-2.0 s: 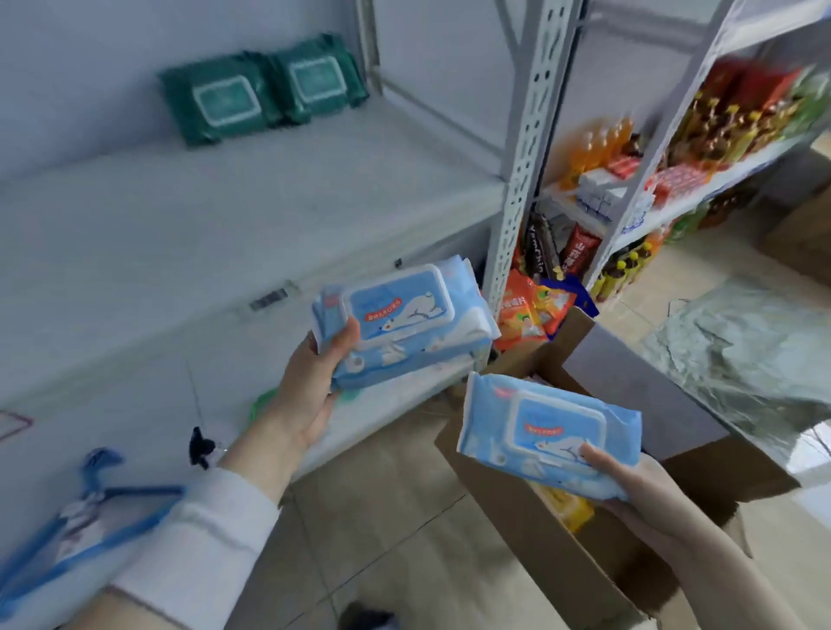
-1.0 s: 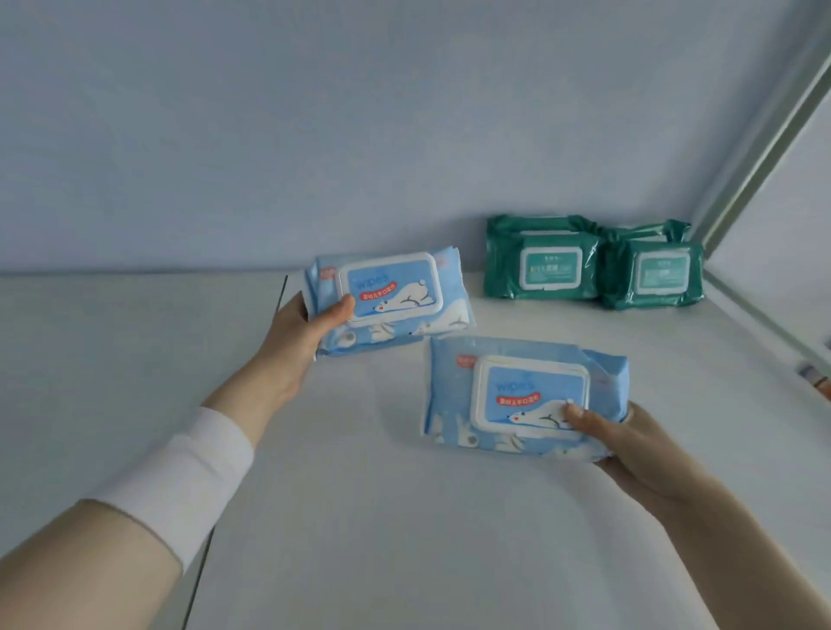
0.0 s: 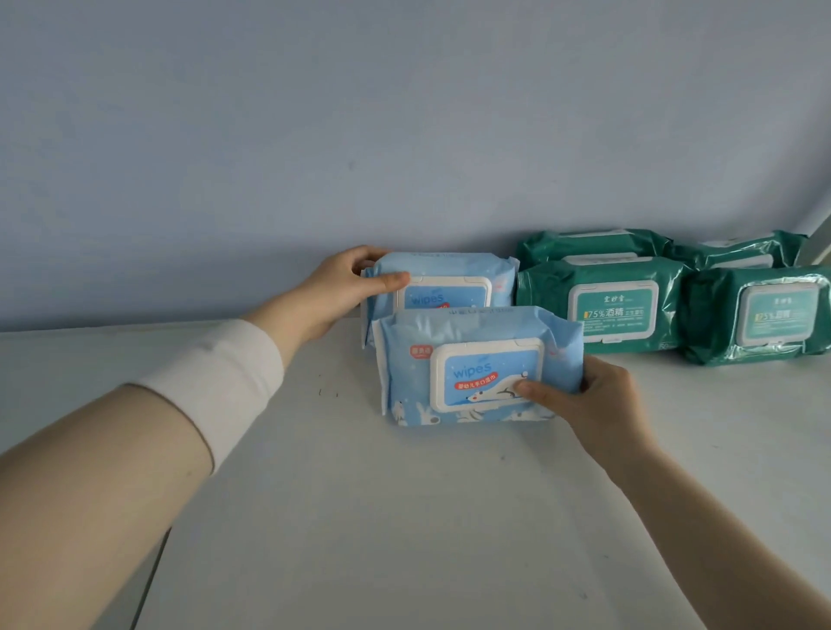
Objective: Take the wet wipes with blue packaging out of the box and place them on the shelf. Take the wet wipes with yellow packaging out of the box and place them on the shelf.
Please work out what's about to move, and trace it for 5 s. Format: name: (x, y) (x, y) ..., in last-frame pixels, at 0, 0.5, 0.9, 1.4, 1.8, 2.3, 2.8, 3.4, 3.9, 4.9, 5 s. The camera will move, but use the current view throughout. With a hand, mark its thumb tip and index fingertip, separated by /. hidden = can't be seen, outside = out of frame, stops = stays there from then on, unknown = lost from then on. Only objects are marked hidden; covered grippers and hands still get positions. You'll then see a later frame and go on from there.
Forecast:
blue wet wipes pack: (441, 288) (446, 266) stops
blue wet wipes pack: (479, 368) (460, 332) (462, 341) stops
left hand: (407, 281)/(404, 259) (408, 256)/(405, 244) (397, 246)/(366, 201) (586, 568)/(592, 428) unknown
right hand: (511, 386)/(536, 376) (485, 349)/(528, 339) (496, 355)/(575, 287) outside unknown

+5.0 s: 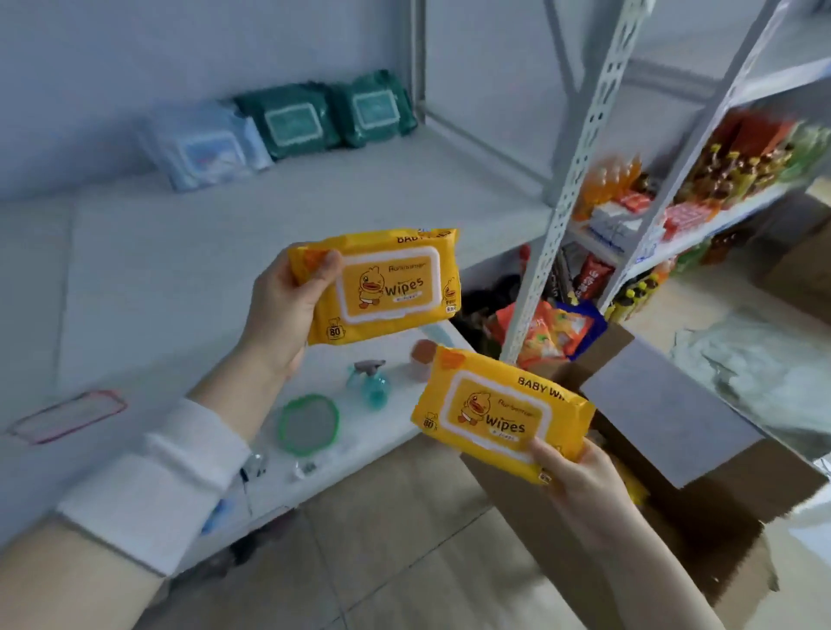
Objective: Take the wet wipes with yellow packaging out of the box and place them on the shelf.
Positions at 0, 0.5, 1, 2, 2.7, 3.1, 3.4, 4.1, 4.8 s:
yellow wet wipes pack: (379, 284) outside outside (16, 185) (20, 185) outside stops
yellow wet wipes pack: (503, 414) (114, 291) (79, 177) (123, 161) (122, 159) (96, 152) stops
left hand: (341, 253)/(337, 254) outside outside outside outside outside (59, 221)/(59, 201) (590, 349)/(591, 318) (615, 460)/(611, 446)
right hand: (535, 458)/(522, 427) (116, 330)/(180, 308) (76, 178)/(123, 182) (141, 175)/(160, 159) (152, 168)/(167, 153) (107, 194)/(126, 160) (132, 215)/(139, 181) (684, 409)/(705, 377) (643, 542)/(658, 539)

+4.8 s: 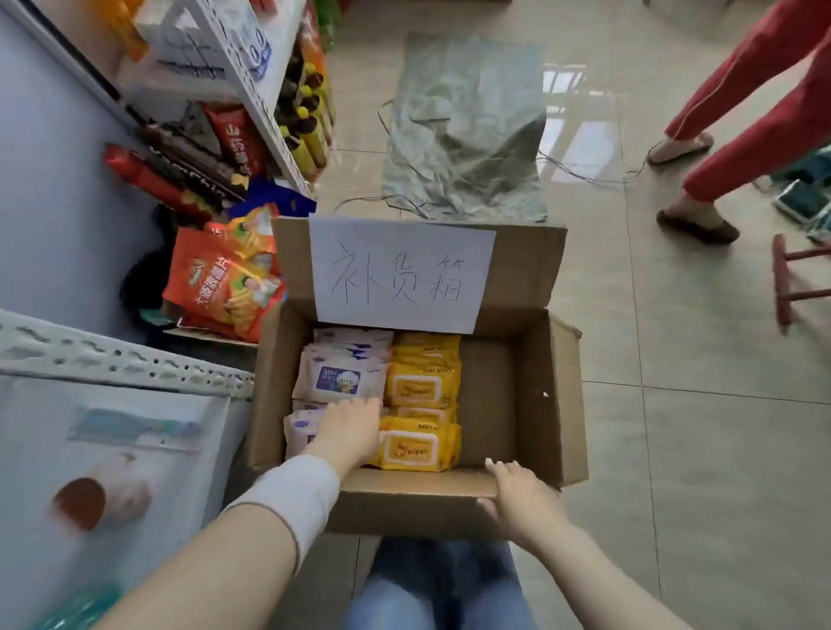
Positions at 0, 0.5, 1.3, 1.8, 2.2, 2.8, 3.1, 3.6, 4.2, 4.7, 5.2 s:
yellow wet wipes pack: (421, 386) (421, 386) (416, 352) outside hidden hidden hidden hidden hidden hidden hidden
yellow wet wipes pack: (413, 446) (413, 446) (491, 438) outside hidden hidden hidden hidden hidden hidden hidden
left hand: (390, 425)/(379, 400) (393, 381)/(398, 354) (402, 343)/(390, 333) outside unknown
right hand: (477, 491)/(486, 450) (431, 446)/(444, 413) (504, 429)/(509, 425) outside unknown

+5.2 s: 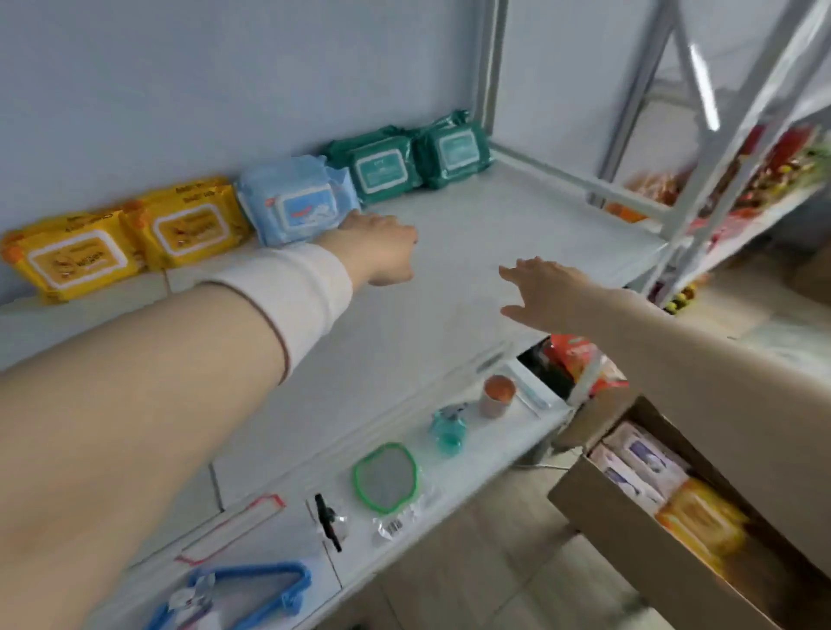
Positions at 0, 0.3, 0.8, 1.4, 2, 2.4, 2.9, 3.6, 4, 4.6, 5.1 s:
yellow wet wipes pack: (708, 516) (708, 516) (708, 516) (708, 516) (708, 521) (755, 498) (791, 440) (327, 310) (138, 310) (81, 271) (83, 271)
yellow wet wipes pack: (688, 542) (688, 542) (688, 542) (688, 542) (694, 545) (791, 575) outside (516, 390) (324, 291) (195, 238) (204, 238)
left hand: (408, 264)/(406, 238) (744, 353)/(724, 328) (799, 473)/(778, 457) (695, 499)/(714, 490) (696, 500)/(703, 491) (758, 491)/(749, 474) (795, 415)/(772, 409) (277, 284)/(278, 296) (81, 295)/(78, 302) (38, 265)/(37, 261) (45, 263)/(42, 257)
right hand: (498, 301)/(499, 263) (824, 403)/(824, 386) outside (713, 578)/(723, 586) (698, 556)/(700, 556) (788, 584)/(791, 587) outside (576, 424)/(531, 400) (359, 304)/(360, 301) (200, 235)/(226, 233) (228, 238)/(242, 233)

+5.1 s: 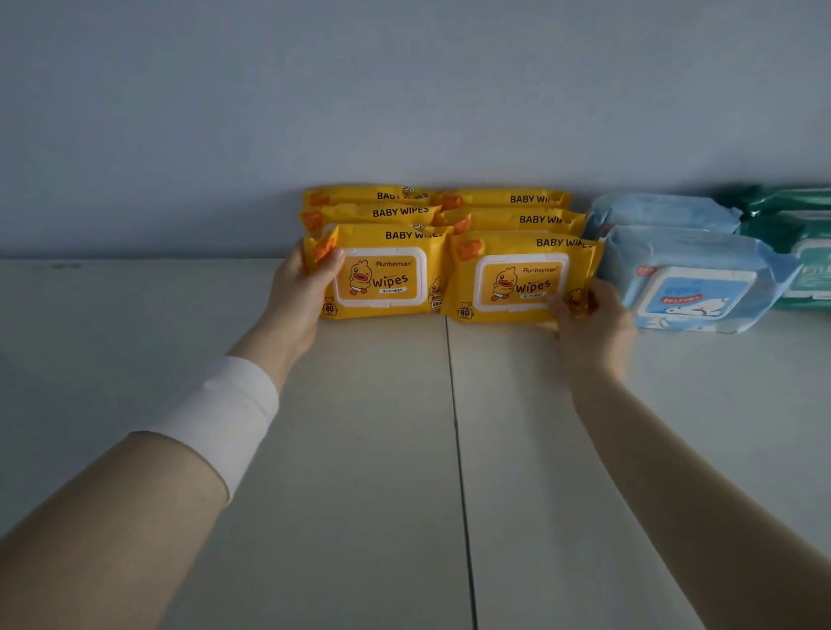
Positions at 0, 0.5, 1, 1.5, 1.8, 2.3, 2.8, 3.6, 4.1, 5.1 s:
yellow wet wipes pack: (377, 273) (385, 254) stops
yellow wet wipes pack: outside outside outside outside outside outside outside outside outside (446, 617)
left hand: (345, 248)/(346, 240) (410, 256)/(412, 185) outside outside outside outside outside outside unknown
right hand: (551, 290)/(569, 286) (598, 303)/(652, 233) outside unknown

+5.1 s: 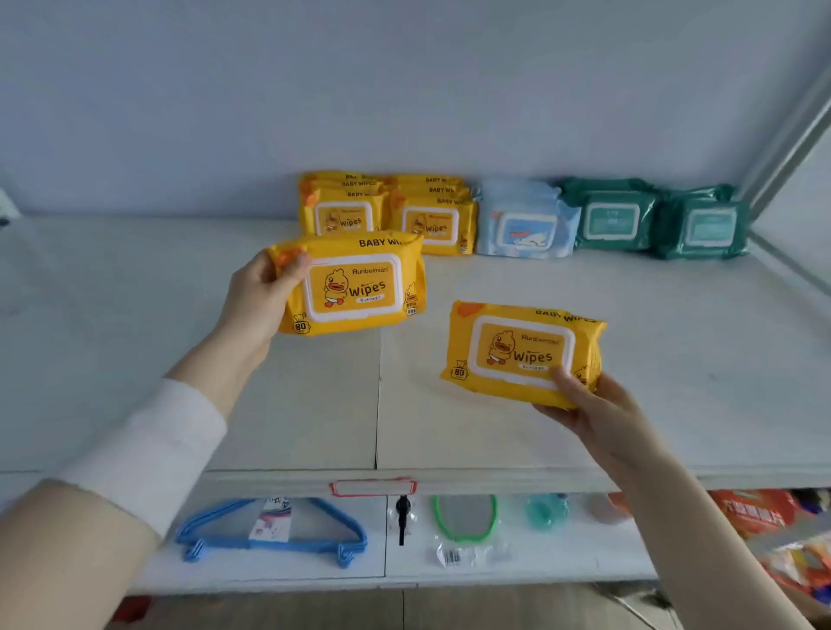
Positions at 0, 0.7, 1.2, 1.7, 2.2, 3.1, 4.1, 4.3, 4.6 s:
yellow wet wipes pack: (351, 283) (342, 245) (349, 235) (349, 235) hidden hidden hidden hidden hidden
yellow wet wipes pack: (525, 353) (441, 253) (439, 247) (439, 247) hidden hidden hidden hidden hidden
left hand: (308, 250)/(309, 255) (316, 224)/(316, 225) (324, 204)/(296, 193) (649, 307)/(664, 281) outside outside outside outside outside
right hand: (565, 378)/(542, 362) (454, 258)/(462, 258) (462, 255)/(499, 246) (735, 374)/(771, 333) outside outside outside outside outside

